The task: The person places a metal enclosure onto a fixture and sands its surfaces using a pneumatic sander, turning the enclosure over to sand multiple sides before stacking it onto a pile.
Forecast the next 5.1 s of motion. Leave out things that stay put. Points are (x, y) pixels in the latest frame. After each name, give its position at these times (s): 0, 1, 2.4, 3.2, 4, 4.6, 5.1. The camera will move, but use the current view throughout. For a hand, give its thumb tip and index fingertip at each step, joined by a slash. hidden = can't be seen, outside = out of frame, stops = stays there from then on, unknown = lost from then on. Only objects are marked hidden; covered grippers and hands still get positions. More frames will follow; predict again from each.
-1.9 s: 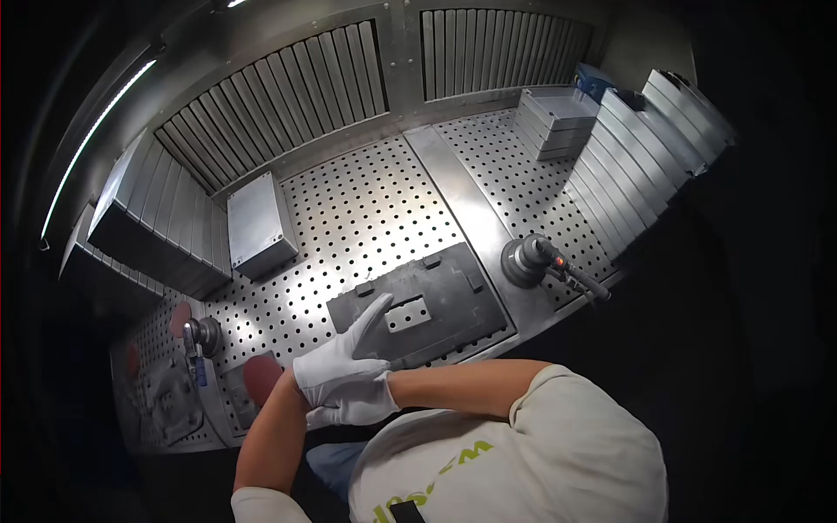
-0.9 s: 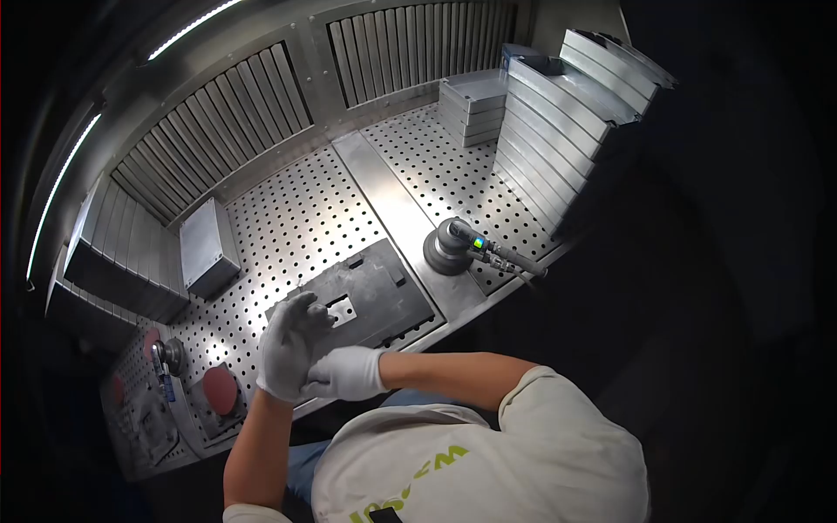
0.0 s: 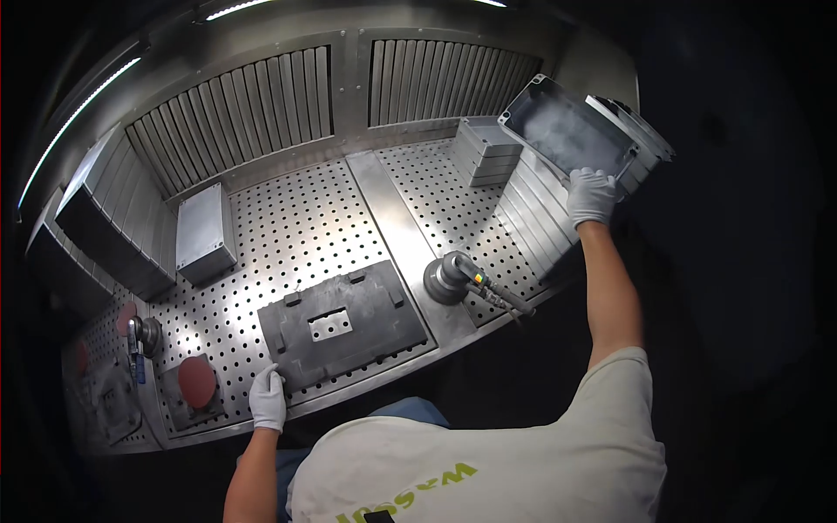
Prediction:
rectangular metal enclosure: (568, 132) (341, 316) stops
gray and black pneumatic sander: (450, 277) (450, 277) (321, 327) (298, 333) (330, 314) (325, 316) (321, 317)
left hand: (274, 375)/(276, 367) (261, 391)/(249, 376) stops
right hand: (570, 179)/(575, 180) (378, 350)/(385, 337) (326, 336)/(298, 301) (298, 343)/(273, 320) (322, 320)/(308, 289) (318, 321)/(310, 296) (316, 325)/(304, 293)

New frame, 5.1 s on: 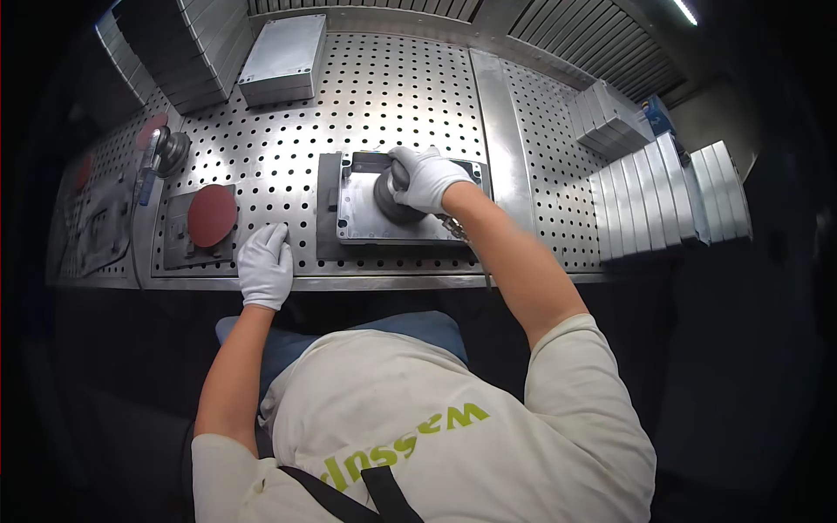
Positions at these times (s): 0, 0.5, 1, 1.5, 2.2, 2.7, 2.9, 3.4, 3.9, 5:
gray and black pneumatic sander: (400, 190) (434, 193) (443, 210) (390, 208) (391, 207) (412, 207) (377, 202) (365, 200) (376, 192) (410, 193)
right hand: (398, 196)/(395, 156) (432, 200)/(433, 161) (445, 222)/(447, 178) (393, 222)/(388, 181) (398, 220)/(390, 179) (415, 218)/(415, 173) (380, 213)/(373, 175) (369, 211)/(358, 178) (380, 205)/(363, 165) (415, 198)/(404, 160)

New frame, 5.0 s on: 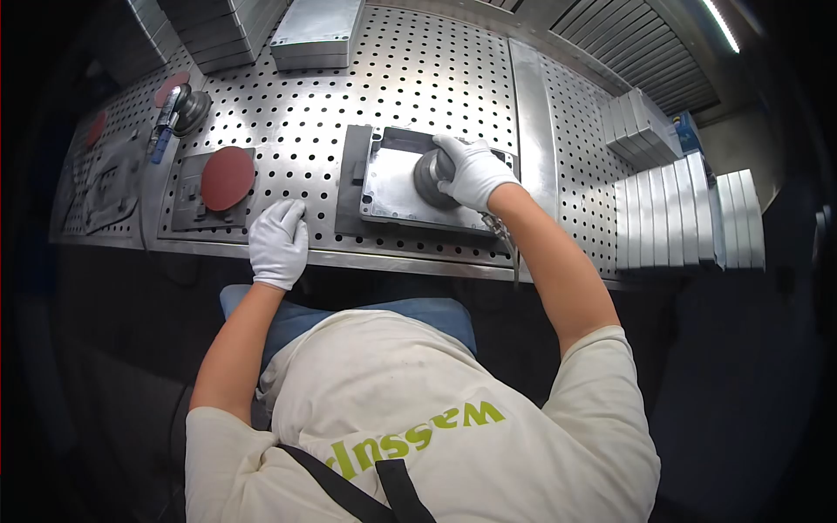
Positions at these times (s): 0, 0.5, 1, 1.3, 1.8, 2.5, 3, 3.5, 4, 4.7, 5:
gray and black pneumatic sander: (441, 175) (469, 188) (392, 177) (441, 176) (468, 187) (385, 196) (358, 145) (443, 124) (521, 160) (486, 233) (413, 218)
right hand: (446, 181)/(437, 141) (474, 199)/(467, 152) (397, 194)/(380, 148) (442, 186)/(436, 143) (469, 199)/(473, 153) (397, 210)/(377, 157) (363, 154)/(352, 111) (439, 125)/(443, 86) (517, 159)/(538, 124) (487, 246)/(497, 197) (415, 230)/(411, 181)

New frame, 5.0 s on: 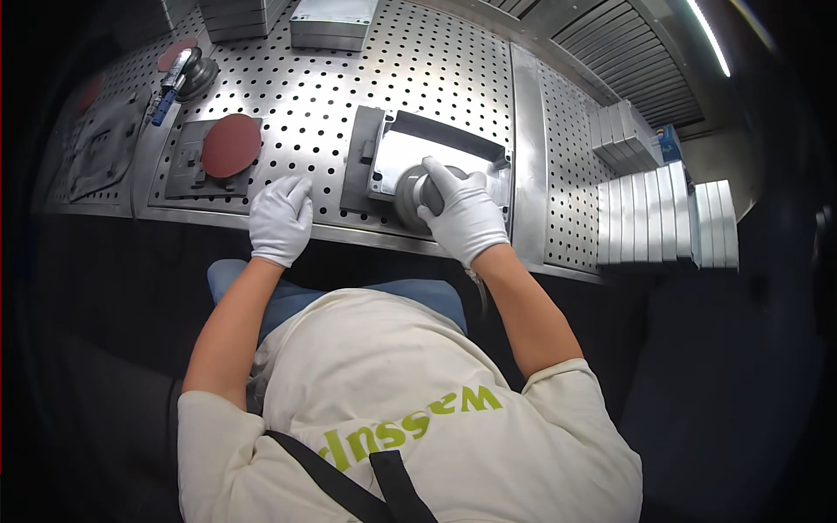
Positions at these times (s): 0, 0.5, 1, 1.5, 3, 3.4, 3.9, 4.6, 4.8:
rectangular metal enclosure: (439, 163) (439, 163) (439, 163) (439, 163) (451, 161) (461, 122) (384, 143) (386, 162) (386, 169)
gray and black pneumatic sander: (426, 196) (369, 160) (508, 206) (477, 117) (543, 252) (537, 235) stops
left hand: (306, 199)/(307, 182) (306, 201)/(306, 186) (307, 200)/(310, 181) (305, 202)/(310, 183) (448, 185)/(436, 176) (465, 94)/(452, 108) (381, 125)/(398, 137) (387, 177)/(412, 184) (393, 186)/(415, 198)
right hand: (427, 207)/(427, 161) (372, 170)/(362, 134) (506, 212)/(520, 170) (474, 118)/(483, 83) (538, 260)/(568, 234) (533, 243)/(560, 217) stops

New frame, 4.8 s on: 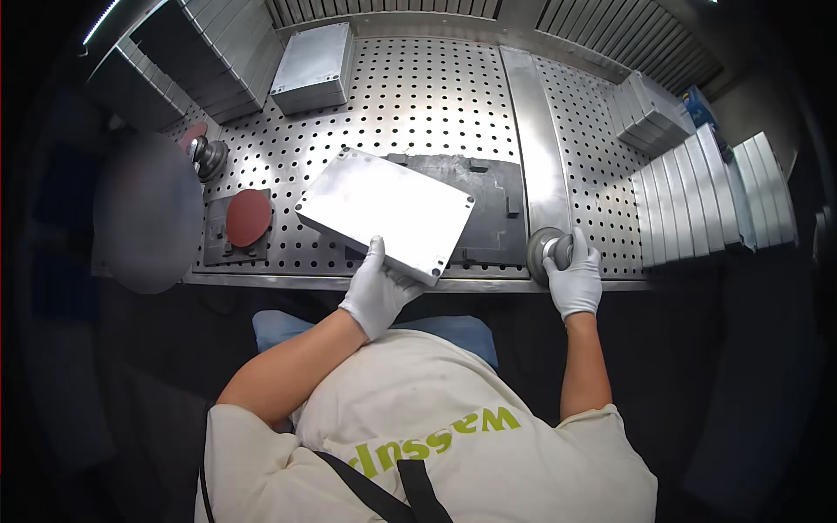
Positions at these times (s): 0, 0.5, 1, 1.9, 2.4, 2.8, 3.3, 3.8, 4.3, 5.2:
rectangular metal enclosure: (385, 214) (426, 198) (429, 202) (433, 201) (432, 198) (427, 196) (438, 201) stops
left hand: (375, 235)/(409, 239) (388, 208)/(406, 228) (367, 191)/(356, 205) (367, 177)/(373, 184) (363, 175)/(364, 181) (357, 167)/(361, 174) (375, 180)/(373, 188) (394, 153)/(380, 133) (399, 168)/(388, 147) (398, 163)/(379, 136)

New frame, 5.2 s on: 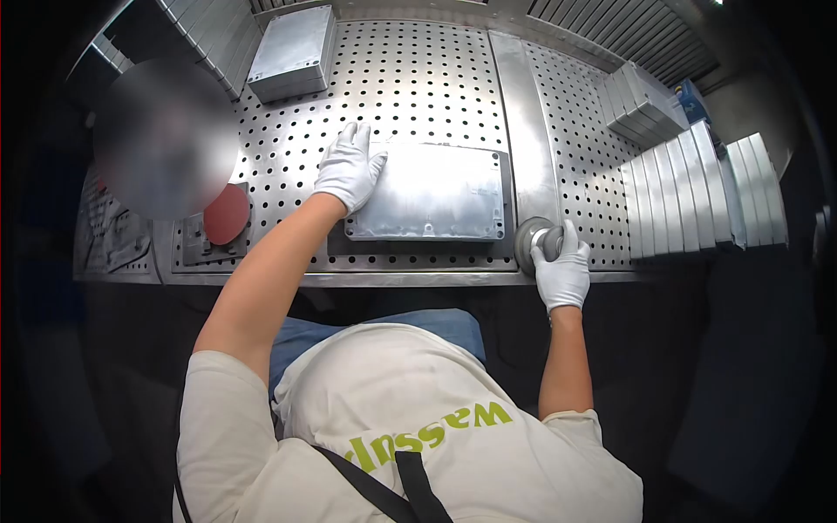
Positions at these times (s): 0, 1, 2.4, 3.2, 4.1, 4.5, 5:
gray and black pneumatic sander: (541, 245) (541, 243) (338, 223) (311, 189) (325, 161) (329, 133) (307, 221)
left hand: (381, 153)/(361, 125) (362, 160)/(353, 139) (275, 250)/(271, 232) stops
right hand: (535, 248)/(568, 220) (535, 246)/(569, 217) (352, 246)/(311, 213) (315, 192)/(289, 168) (329, 160)/(301, 147) (325, 131)/(301, 116) (325, 237)/(292, 225)

